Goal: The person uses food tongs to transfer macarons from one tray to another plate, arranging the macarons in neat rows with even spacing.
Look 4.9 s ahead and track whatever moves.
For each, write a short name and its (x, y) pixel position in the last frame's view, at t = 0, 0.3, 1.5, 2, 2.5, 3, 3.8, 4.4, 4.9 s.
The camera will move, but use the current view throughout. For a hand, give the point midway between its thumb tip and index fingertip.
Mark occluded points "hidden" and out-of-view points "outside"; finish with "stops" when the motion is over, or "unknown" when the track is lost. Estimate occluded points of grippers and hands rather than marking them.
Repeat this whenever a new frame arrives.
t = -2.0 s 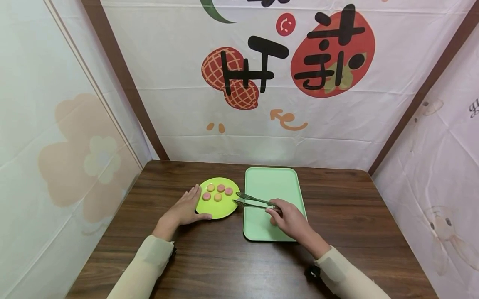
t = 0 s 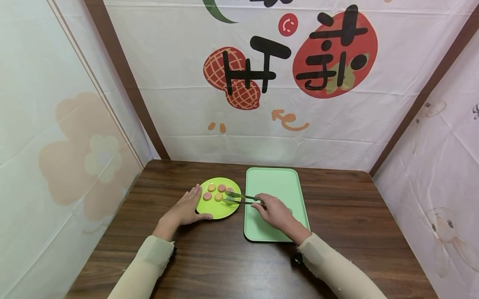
green food tongs: (245, 199) (244, 200) (247, 199) (255, 200) (263, 202) (271, 202) (285, 206) (292, 209) (294, 210)
right hand: (243, 203) (242, 203) (245, 203) (254, 205) (262, 207) (272, 209) (286, 212) (292, 214) (294, 216)

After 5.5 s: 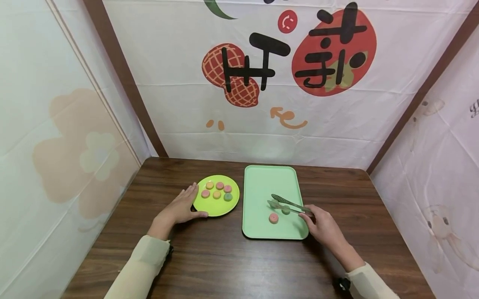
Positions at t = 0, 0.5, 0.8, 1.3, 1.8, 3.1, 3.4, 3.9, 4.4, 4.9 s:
green food tongs: (290, 206) (282, 202) (277, 201) (266, 198) (255, 197) (229, 198) (224, 199) (220, 200) stops
green macaron: (275, 203) (266, 200) (261, 199) (250, 196) (240, 196) (213, 198) (208, 200) (204, 202) stops
right hand: (290, 212) (282, 209) (277, 207) (266, 204) (255, 203) (228, 203) (224, 203) (220, 205) stops

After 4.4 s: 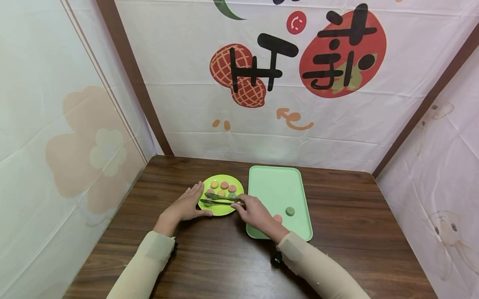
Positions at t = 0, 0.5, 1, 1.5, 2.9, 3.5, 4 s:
green food tongs: (223, 200) (222, 200) (222, 200) (224, 199) (256, 192) (269, 195) (278, 199)
right hand: (222, 205) (221, 205) (222, 204) (223, 203) (255, 198) (269, 201) (279, 205)

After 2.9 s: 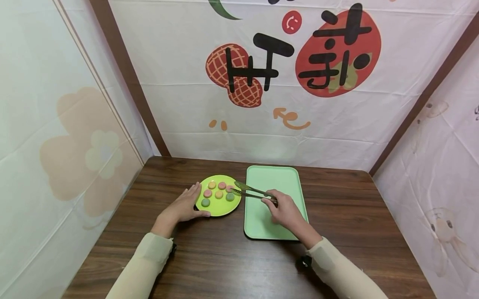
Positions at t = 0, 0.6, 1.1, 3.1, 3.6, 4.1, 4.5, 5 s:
green food tongs: (254, 192) (267, 195) (275, 198) (294, 219) (293, 220) (294, 220) (292, 218) (284, 212)
pink macaron: (275, 218) (275, 218) (275, 218) (276, 218) (275, 217) (276, 218) (275, 215) (267, 209)
right hand: (253, 198) (267, 200) (277, 205) (296, 224) (296, 224) (297, 225) (295, 222) (287, 218)

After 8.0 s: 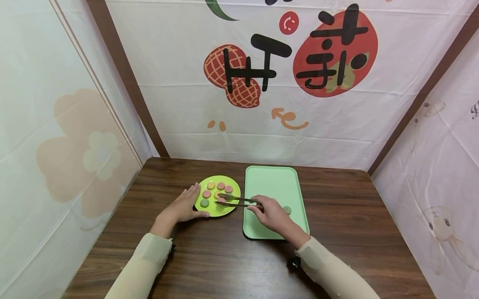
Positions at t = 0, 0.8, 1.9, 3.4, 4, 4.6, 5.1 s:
green food tongs: (238, 202) (234, 202) (231, 204) (245, 200) (255, 199) (269, 199) (278, 199)
right hand: (239, 204) (233, 205) (229, 206) (244, 204) (255, 205) (269, 204) (279, 205)

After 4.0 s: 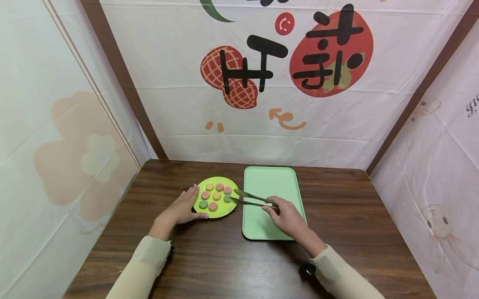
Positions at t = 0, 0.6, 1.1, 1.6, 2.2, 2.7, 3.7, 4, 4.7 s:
green food tongs: (254, 199) (267, 199) (276, 199) (285, 200) (295, 204) (302, 208) (303, 214) (304, 213) (297, 210)
right hand: (253, 205) (267, 205) (277, 205) (287, 206) (296, 210) (303, 215) (304, 220) (305, 219) (298, 216)

